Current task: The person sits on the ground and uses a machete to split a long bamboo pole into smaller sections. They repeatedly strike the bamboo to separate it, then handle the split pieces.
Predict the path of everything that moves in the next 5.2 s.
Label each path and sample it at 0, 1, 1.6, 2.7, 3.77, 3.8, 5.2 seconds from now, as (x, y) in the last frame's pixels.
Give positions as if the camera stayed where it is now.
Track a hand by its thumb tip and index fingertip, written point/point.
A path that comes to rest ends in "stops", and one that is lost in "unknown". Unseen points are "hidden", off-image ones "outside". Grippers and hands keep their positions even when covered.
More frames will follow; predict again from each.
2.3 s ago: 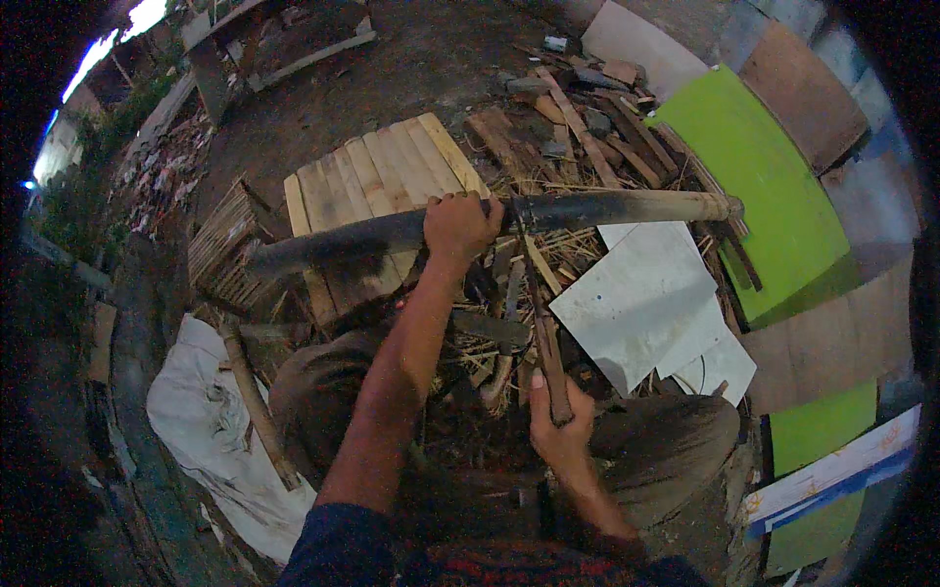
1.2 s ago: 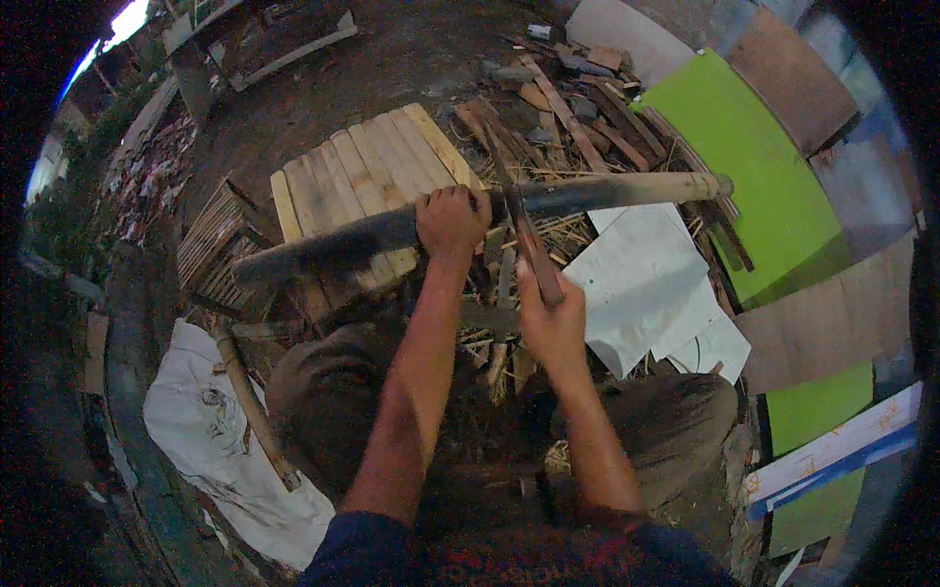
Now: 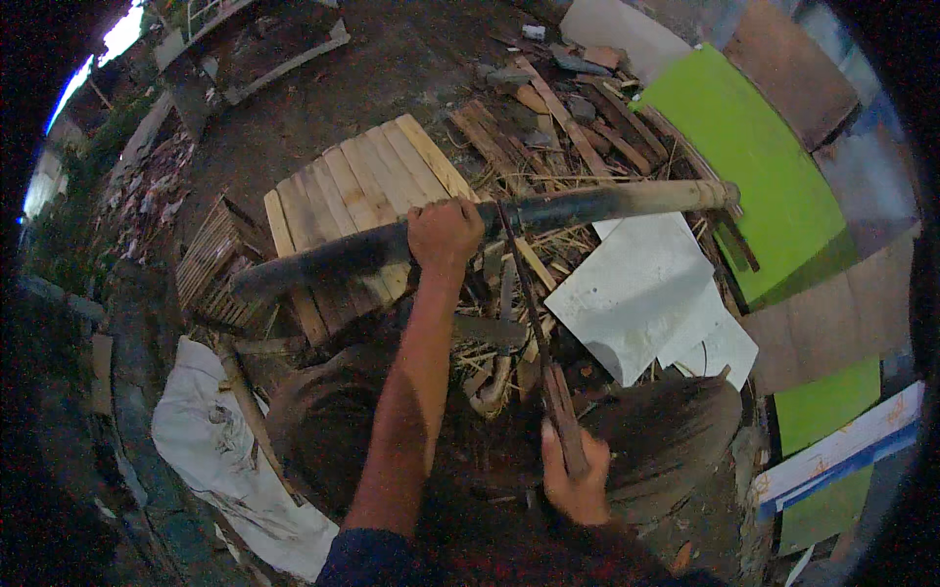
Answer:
long partly charred bamboo pole: (488, 222) (488, 219) (482, 219) (489, 213) (479, 222) (478, 222) (482, 192)
wooden-handled saw blade (machete): (539, 335) (550, 336) (517, 253) (500, 184) (490, 194) (490, 201) (536, 312)
left hand: (461, 199)/(452, 213) (464, 197)/(454, 214) (463, 198)/(449, 212) (468, 194)/(458, 210) (450, 204)/(442, 216) (453, 201)/(444, 213) (449, 147)/(432, 158)
right hand: (543, 411)/(541, 416) (555, 414)/(553, 401) (534, 318)/(533, 318) (511, 238)/(516, 248) (484, 234)/(488, 235) (486, 243)/(489, 243) (545, 406)/(550, 398)

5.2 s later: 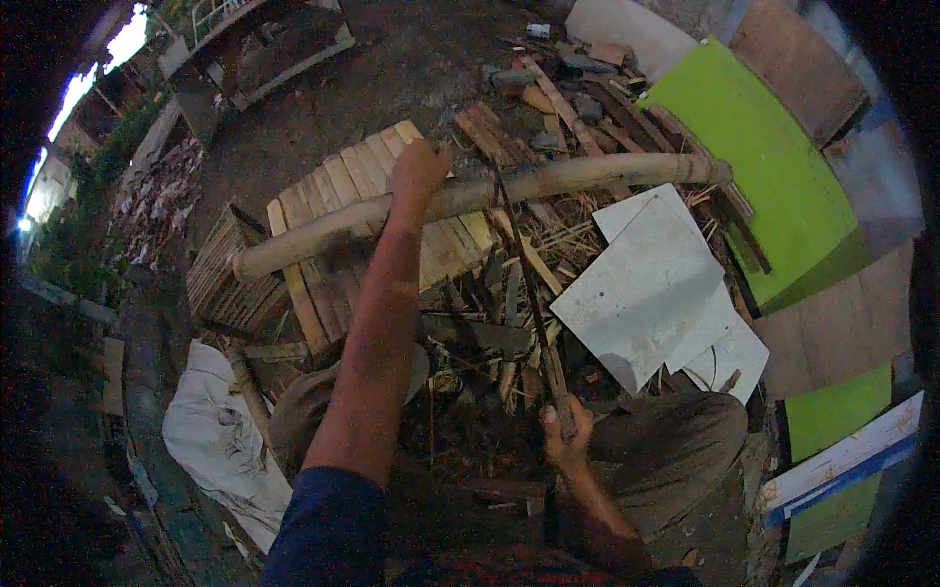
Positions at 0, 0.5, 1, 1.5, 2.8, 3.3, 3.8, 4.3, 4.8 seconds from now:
long partly charred bamboo pole: (482, 191) (483, 203) (489, 208) (494, 197) (482, 200) stops
wooden-handled saw blade (machete): (536, 311) (541, 310) (541, 313) (569, 299) (524, 285) (530, 281) (518, 265) (518, 261) (510, 233)
left hand: (447, 145)/(432, 157) (456, 179)/(439, 192) (467, 204)/(457, 190) (460, 178)/(450, 176) (482, 199)/(451, 194) (484, 198)/(451, 197) (485, 197)/(450, 195) (470, 182)/(450, 194) (465, 181)/(450, 196)
right hand: (545, 409)/(551, 401) (549, 421)/(559, 387) (567, 406)/(559, 389) (580, 391)/(572, 379) (527, 354)/(532, 346) (540, 341)/(538, 344) (527, 332)/(525, 329) (530, 326)/(528, 336) (528, 317)/(526, 321)

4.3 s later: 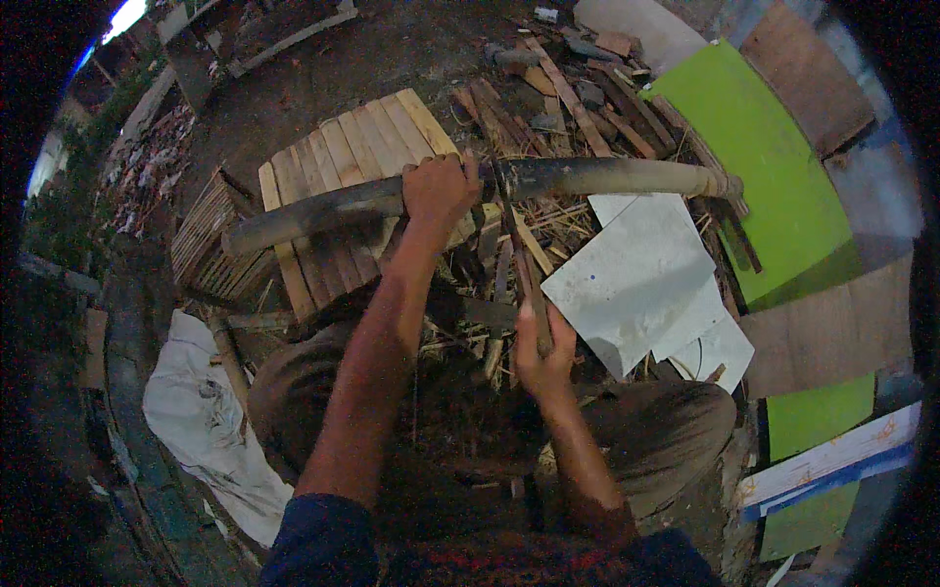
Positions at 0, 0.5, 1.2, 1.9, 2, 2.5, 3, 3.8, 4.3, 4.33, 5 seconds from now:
wooden-handled saw blade (machete): (519, 247) (513, 217) (532, 298) (516, 214) (527, 247) (531, 254) (527, 253) (534, 301) (551, 325) (554, 324) (514, 197)
left hand: (473, 160)/(451, 171) (468, 159)/(450, 173) (473, 164)/(457, 174) (468, 167)/(456, 173) (469, 166)/(458, 174) (480, 174)/(456, 174) (478, 179)/(457, 185) (468, 170)/(448, 184) (469, 165)/(451, 184) (471, 166)/(453, 183) (464, 170)/(446, 182)
right hand: (527, 314)/(524, 323) (525, 305)/(522, 308) (539, 377)/(537, 384) (532, 289)/(530, 307) (542, 327)/(538, 341) (547, 339)/(544, 355) (551, 325)/(543, 332) (546, 378)/(540, 379) (563, 405)/(556, 395) (565, 405)/(558, 395) (523, 265)/(525, 287)

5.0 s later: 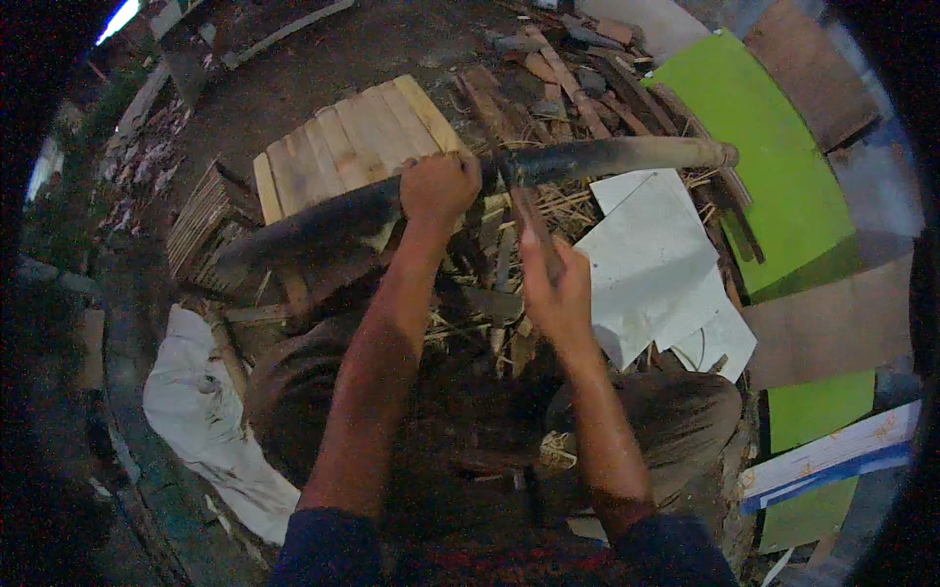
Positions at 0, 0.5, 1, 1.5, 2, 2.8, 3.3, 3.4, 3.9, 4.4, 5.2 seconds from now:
long partly charred bamboo pole: (485, 175) (492, 177) (486, 172) (483, 168) (485, 164) (487, 146) (485, 165) (482, 167) stops
wooden-handled saw blade (machete): (517, 188) (509, 164) (539, 228) (542, 260) (544, 265) (524, 266) (527, 272) (526, 270) (512, 195) (505, 184) (534, 253)
left hand: (465, 161)/(447, 172) (469, 164)/(452, 168) (463, 154)/(445, 170) (464, 143)/(442, 161) (462, 129)/(441, 141) (461, 99)/(441, 107) (464, 138)/(439, 154) (466, 144)/(440, 160) (468, 150)/(445, 169) (469, 152)/(448, 171) (470, 159)/(451, 169)
right hand: (527, 257)/(528, 279) (521, 221)/(517, 242) (543, 299)/(535, 298) (553, 347)/(549, 345) (553, 350)/(551, 344) (531, 351)/(531, 351) (532, 346)/(534, 351) (534, 345)/(535, 352) (517, 261)/(518, 269) (517, 240)/(518, 251) (552, 330)/(549, 332)

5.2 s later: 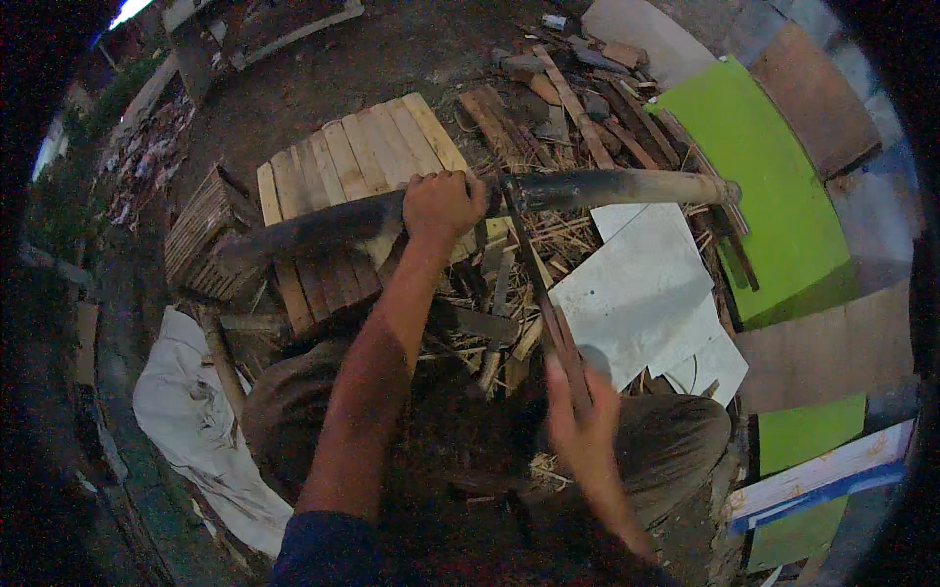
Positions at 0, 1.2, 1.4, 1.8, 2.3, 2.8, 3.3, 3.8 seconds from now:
wooden-handled saw blade (machete): (539, 285) (548, 323) (540, 322) (569, 300) (541, 328) (545, 341) (549, 354) (548, 355)
right hand: (554, 363)/(550, 363) (547, 415)/(552, 395) (545, 421)/(547, 398) (560, 393)/(562, 395) (549, 425)/(550, 424) (546, 426)/(545, 421) (547, 425)/(552, 406) (551, 426)/(555, 406)

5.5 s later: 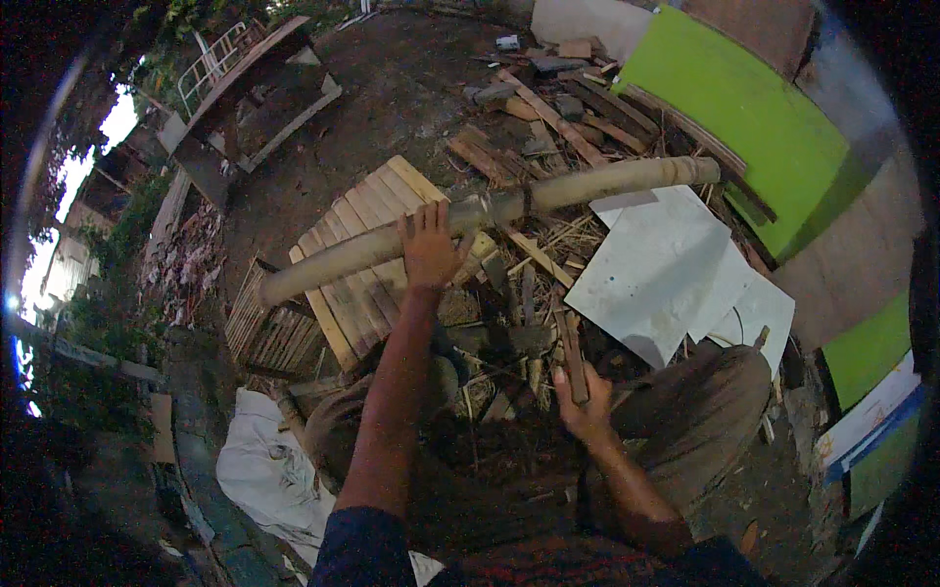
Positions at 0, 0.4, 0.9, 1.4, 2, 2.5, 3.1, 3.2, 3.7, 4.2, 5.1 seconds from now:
long partly charred bamboo pole: (482, 213) (479, 195) (473, 226) (460, 214) (457, 209) (447, 205) (455, 207) (451, 206) (476, 209) (477, 204) (481, 201)
wooden-handled saw blade (machete): (555, 298) (549, 304) (532, 313) (517, 289) (476, 261) (507, 296) (481, 226) (471, 212) (507, 217) (525, 269) (497, 196)
left hand: (462, 222)/(442, 204) (441, 186)/(430, 197) (435, 218)/(424, 232) (425, 202)/(417, 222) (435, 204)/(425, 216) (430, 197)/(423, 216) (439, 202)/(430, 218) (441, 200)/(433, 217) (476, 195)/(459, 208) (464, 190)/(450, 211) (463, 184)/(452, 205)
right hand: (556, 375)/(562, 362) (550, 372)/(558, 359) (543, 380)/(549, 373) (526, 367)/(532, 361) (493, 324)/(499, 329) (523, 362)/(525, 355) (498, 283)/(504, 286) (492, 257)/(499, 263) (521, 264)/(523, 271) (543, 333)/(543, 328) (517, 246)/(522, 252)

